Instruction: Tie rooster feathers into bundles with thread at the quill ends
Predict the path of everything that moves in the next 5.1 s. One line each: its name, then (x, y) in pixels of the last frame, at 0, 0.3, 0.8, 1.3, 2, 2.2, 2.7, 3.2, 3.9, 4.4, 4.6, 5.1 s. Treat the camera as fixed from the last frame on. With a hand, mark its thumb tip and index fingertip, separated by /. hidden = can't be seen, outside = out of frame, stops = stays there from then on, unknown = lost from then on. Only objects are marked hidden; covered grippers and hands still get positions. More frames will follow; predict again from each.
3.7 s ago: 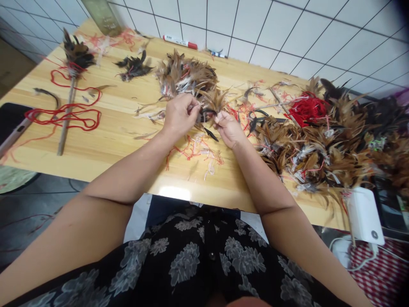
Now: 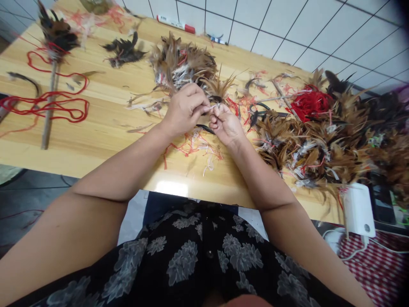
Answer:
small bundle of brown and black feathers with white thread: (217, 94) (215, 99) (211, 99) (212, 100) (213, 99) (213, 99) (213, 98) (214, 99) (214, 100) (215, 103) (215, 103) (211, 100)
left hand: (211, 107)/(205, 110) (216, 110)/(202, 113) (212, 101)/(202, 107) (214, 101)/(202, 106) (211, 100)/(201, 103) (212, 108)/(204, 104) (213, 106)/(204, 104) (219, 113)/(206, 107) (213, 116)/(207, 108) (213, 117)/(208, 110) (213, 117)/(209, 112) (214, 113)/(210, 110)
right hand: (208, 110)/(220, 111) (206, 117)/(214, 113) (200, 116)/(209, 114) (201, 117)/(211, 113) (200, 113)/(213, 115) (198, 113)/(213, 115) (198, 109)/(210, 114) (194, 113)/(210, 117) (196, 112)/(212, 119) (196, 107)/(211, 119) (195, 108)/(212, 120) (193, 111)/(209, 117)

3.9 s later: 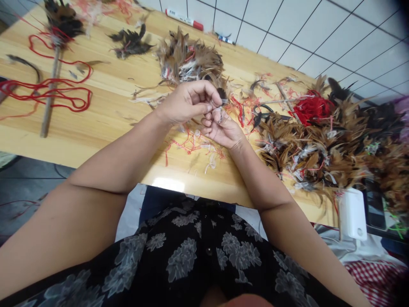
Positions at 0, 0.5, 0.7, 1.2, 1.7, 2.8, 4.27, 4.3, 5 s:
small bundle of brown and black feathers with white thread: (220, 99) (221, 102) (221, 102) (218, 99) (219, 95) (215, 97) (212, 103) (212, 103) (208, 105)
left hand: (219, 115)/(213, 106) (218, 116)/(214, 108) (218, 115)/(214, 110) (221, 111)/(215, 109) (221, 100)/(213, 96) (213, 111)/(213, 105) (214, 100)/(209, 103) (214, 100)/(209, 103) (206, 106)/(209, 106)
right hand: (202, 110)/(216, 117) (202, 105)/(216, 118) (201, 105)/(216, 119) (198, 108)/(213, 116) (205, 103)/(214, 109) (209, 109)/(215, 111) (200, 97)/(209, 114) (200, 96)/(209, 114) (204, 105)/(208, 108)

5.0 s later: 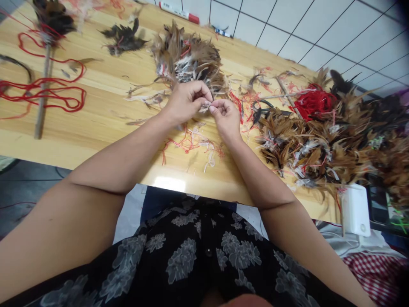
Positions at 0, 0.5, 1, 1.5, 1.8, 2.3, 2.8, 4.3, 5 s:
left hand: (204, 103)/(207, 102) (209, 107)/(207, 105) (210, 108)/(207, 105) (211, 105)/(207, 104) (210, 103)/(206, 101) (213, 108)/(207, 106) (208, 107)/(206, 106) (216, 104)/(208, 100) (213, 109)/(208, 106)
right hand: (202, 102)/(207, 105) (202, 103)/(209, 107) (204, 106)/(212, 111) (202, 102)/(210, 108) (206, 98)/(211, 104) (202, 103)/(211, 109) (207, 103)/(212, 109) (202, 103)/(209, 107) (211, 103)/(212, 107)

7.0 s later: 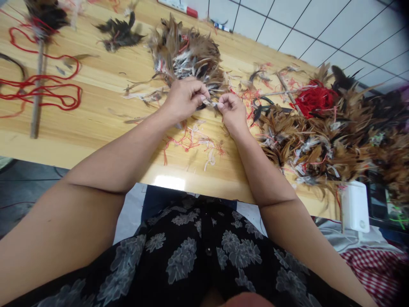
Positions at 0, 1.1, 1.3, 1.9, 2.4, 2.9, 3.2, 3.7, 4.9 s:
small bundle of brown and black feathers with white thread: (209, 101) (209, 102) (210, 104) (208, 105) (211, 103) (213, 104) (212, 95) (222, 88) (218, 87)
left hand: (208, 97)/(203, 98) (209, 96)/(203, 98) (211, 95)/(203, 99) (213, 95)/(203, 99) (213, 98)/(200, 97) (211, 100)/(200, 102) (210, 79)/(198, 89) (211, 101)/(210, 105) (211, 109)/(214, 104)
right hand: (211, 102)/(214, 105) (202, 100)/(209, 104) (201, 102)/(210, 109) (204, 112)/(209, 115) (212, 104)/(218, 110) (215, 102)/(219, 110) (222, 87)/(229, 99) (212, 96)/(223, 96) (207, 88)/(217, 93)

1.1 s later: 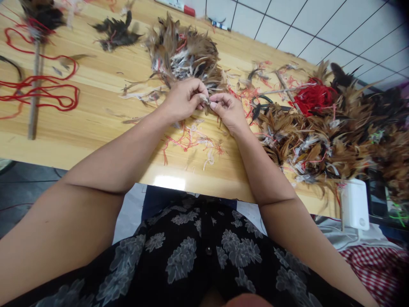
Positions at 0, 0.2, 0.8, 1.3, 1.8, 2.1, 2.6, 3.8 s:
small bundle of brown and black feathers with white thread: (207, 101) (208, 103) (206, 104) (209, 102) (212, 103) (211, 94) (220, 87) (216, 86)
left hand: (208, 95)/(202, 97) (210, 94)/(201, 98) (211, 94)/(201, 98) (212, 97)/(198, 96) (210, 99)/(199, 101) (208, 78)/(196, 88) (209, 100)/(208, 104) (210, 109)/(213, 103)
right hand: (200, 99)/(208, 103) (200, 102)/(209, 108) (203, 111)/(208, 115) (210, 103)/(217, 110) (213, 101)/(218, 109) (220, 86)/(227, 98) (211, 95)/(221, 94) (205, 87)/(215, 92)

